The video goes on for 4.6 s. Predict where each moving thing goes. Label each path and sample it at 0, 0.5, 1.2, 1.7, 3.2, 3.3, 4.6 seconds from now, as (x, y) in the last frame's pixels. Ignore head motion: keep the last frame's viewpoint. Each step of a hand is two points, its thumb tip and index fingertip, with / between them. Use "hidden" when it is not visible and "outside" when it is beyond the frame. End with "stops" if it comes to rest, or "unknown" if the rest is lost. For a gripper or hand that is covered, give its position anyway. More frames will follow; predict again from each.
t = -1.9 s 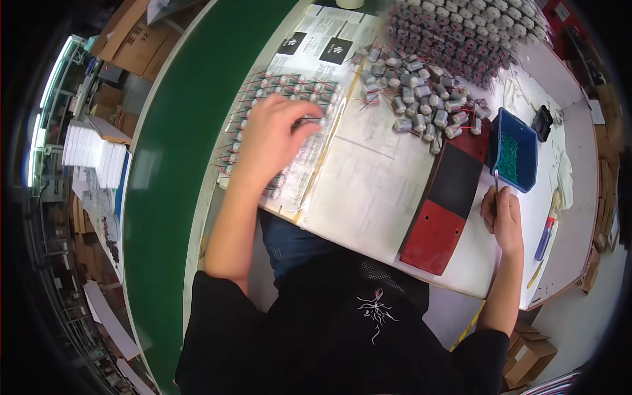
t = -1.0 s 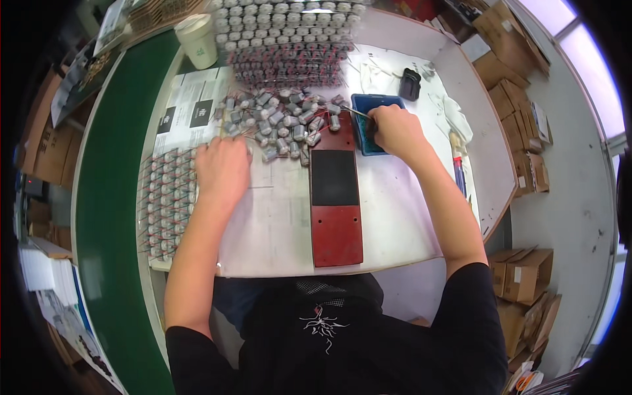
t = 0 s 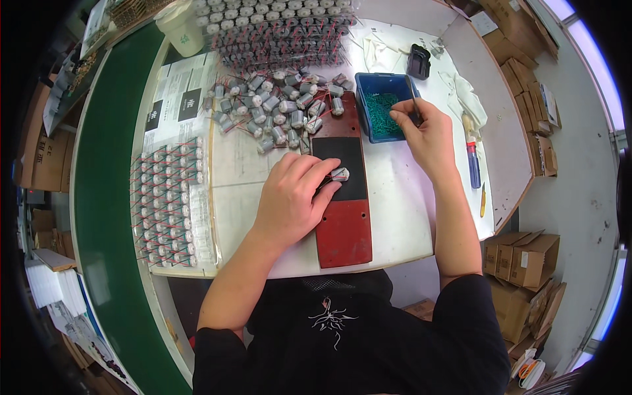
flat screwdriver with dark handle: (415, 105) (409, 109) (365, 156) (375, 158) (365, 151) (366, 151) (359, 168)
left hand: (333, 186)/(334, 165) (332, 180)/(330, 160) (328, 181)/(322, 170) (325, 182)/(320, 175) (336, 185)/(335, 178) (336, 185)/(335, 178) (348, 183)/(345, 166)
right hand: (393, 114)/(396, 109) (389, 112)/(392, 107) (336, 174)/(339, 167) (334, 175)/(336, 164) (352, 170)/(355, 166) (352, 169)/(355, 165) (357, 167)/(376, 171)

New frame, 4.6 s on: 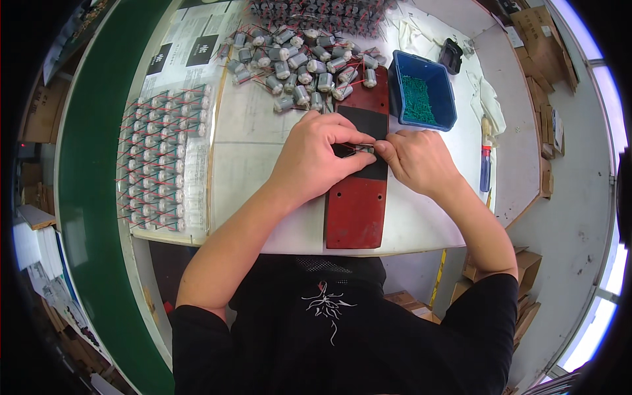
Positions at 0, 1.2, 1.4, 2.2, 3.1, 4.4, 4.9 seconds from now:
flat screwdriver with dark handle: (376, 146) (373, 146) (378, 141) (426, 126) (443, 81) (408, 124) (394, 128)
small grey motor with wires: (363, 150) (361, 147) (362, 149) (193, 144) stops
small grey motor with wires: hidden hidden hidden hidden (290, 107) (352, 153) (352, 156)
left hand: (366, 160)/(366, 141) (367, 157)/(365, 139) (366, 157)/(365, 139) (205, 148)/(195, 132) (293, 116)/(289, 100) (344, 166)/(344, 156) (344, 165)/(343, 155)
right hand: (376, 145)/(393, 153) (372, 150)/(396, 158) (376, 142)/(394, 158) (423, 128)/(414, 149) (428, 94)/(432, 92) (368, 142)/(369, 138) (357, 150)/(358, 145)

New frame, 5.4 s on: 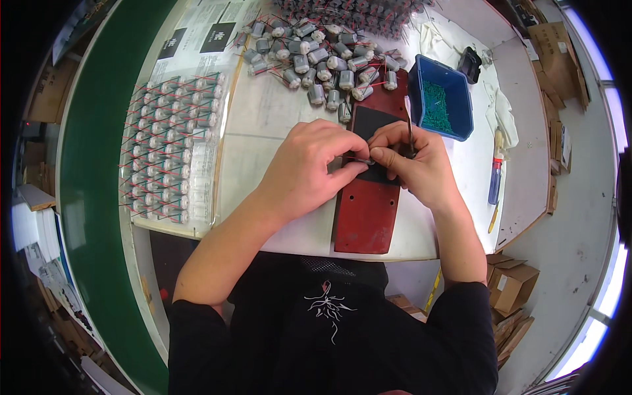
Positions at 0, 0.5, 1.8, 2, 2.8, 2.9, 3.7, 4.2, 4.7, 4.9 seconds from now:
flat screwdriver with dark handle: (410, 134) (410, 137) (410, 137) (410, 136) (375, 153) (375, 153) (374, 155) (378, 152) stops
left hand: (359, 167)/(358, 156) (366, 165)/(362, 147) (364, 168)/(360, 156) (364, 168)/(360, 154) (367, 167)/(369, 147) stops
right hand: (371, 152)/(375, 150) (370, 151)/(375, 150) (370, 153)/(373, 151) (369, 155)/(374, 149) (375, 155)/(404, 163) (374, 154)/(403, 162) (374, 161)/(402, 169) stops

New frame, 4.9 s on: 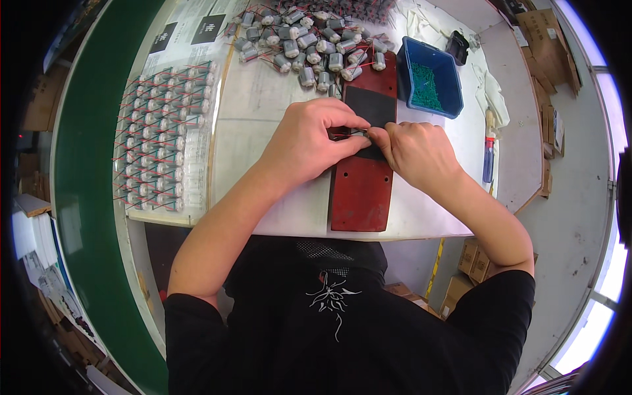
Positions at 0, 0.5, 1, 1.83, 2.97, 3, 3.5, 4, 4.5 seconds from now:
flat screwdriver with dark handle: (367, 131) (425, 107) (436, 111) (427, 65) (460, 88) (461, 88) (439, 98) (424, 115) (414, 106)
small grey motor with wires: (357, 133) (314, 144) (191, 145) (194, 139) stops
small grey motor with wires: hidden hidden hidden hidden (348, 128) (350, 127) (369, 144) (369, 140) (369, 136)
left hand: (361, 142)/(361, 124) (313, 157)/(309, 140) (205, 151)/(192, 116) (319, 102)/(330, 86) (350, 138)/(359, 111) (351, 139)/(359, 111) (367, 154)/(375, 133) (373, 147)/(370, 134) (360, 133)/(360, 124)
right hand: (368, 134)/(396, 148) (435, 97)/(418, 144) (445, 103)/(424, 142) (425, 80)/(425, 72) (428, 86)/(427, 83) (428, 87)/(428, 82) (400, 108)/(398, 104) (383, 129)/(382, 125) (382, 116)/(381, 110)

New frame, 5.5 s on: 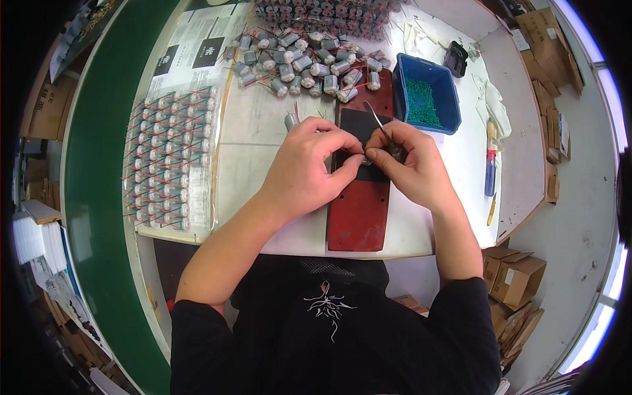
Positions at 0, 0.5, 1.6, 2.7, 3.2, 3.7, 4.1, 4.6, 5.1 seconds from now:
flat screwdriver with dark handle: (385, 133) (383, 135) (391, 134) (375, 154) (376, 156) (389, 154) (424, 143) (419, 115) (414, 91)
small grey motor with wires: (364, 161) hidden (360, 156) (364, 158) (366, 157) (365, 156) (209, 173) (203, 173) (197, 174)
small grey motor with wires: (291, 121) (291, 121) (291, 121) (291, 121) (291, 121) (291, 121) (291, 121) (291, 121) (330, 141)
left hand: (353, 162)/(355, 152) (356, 158)/(354, 149) (364, 165)/(365, 145) (366, 165)/(367, 149) (365, 165)/(367, 150) (365, 165)/(366, 151) (207, 179)/(205, 164) (272, 152)/(279, 132) (320, 143)/(322, 130)
right hand: (371, 153)/(375, 149) (376, 152)/(381, 148) (377, 151)/(384, 147) (375, 158)/(400, 163) (375, 163)/(400, 171) (390, 157)/(405, 172) (433, 137)/(415, 167) (438, 115)/(434, 120) (423, 106)/(419, 103)

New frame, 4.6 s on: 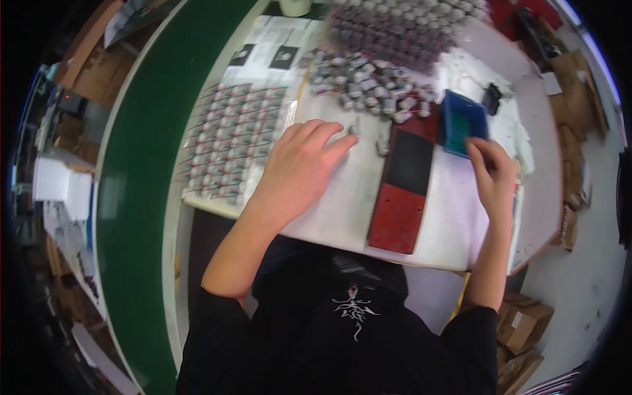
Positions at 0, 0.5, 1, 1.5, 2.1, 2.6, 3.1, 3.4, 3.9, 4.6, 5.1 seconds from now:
flat screwdriver with dark handle: (455, 145) (453, 124) (480, 134) (415, 189) (447, 157) (435, 157) (431, 162) (430, 158) (437, 156) (417, 174) (414, 174)
small grey motor with wires: (354, 132) (383, 154) (412, 176) (409, 175) stops
left hand: (332, 154)/(342, 139) (373, 154)/(377, 143) (400, 186)/(411, 171) (397, 170)/(397, 160) (399, 163)/(399, 156) (396, 182)/(399, 172) (394, 182)/(398, 171) (399, 182)/(401, 169) (405, 182)/(408, 166) stops
right hand: (471, 145)/(467, 150) (459, 138)/(456, 135) (465, 138)/(466, 136) (417, 173)/(412, 163) (413, 156)/(411, 156) (412, 173)/(412, 171) (411, 175)/(414, 171) (412, 175)/(415, 172) (414, 172)/(423, 173) (420, 175)/(439, 185) (417, 175)/(433, 190)

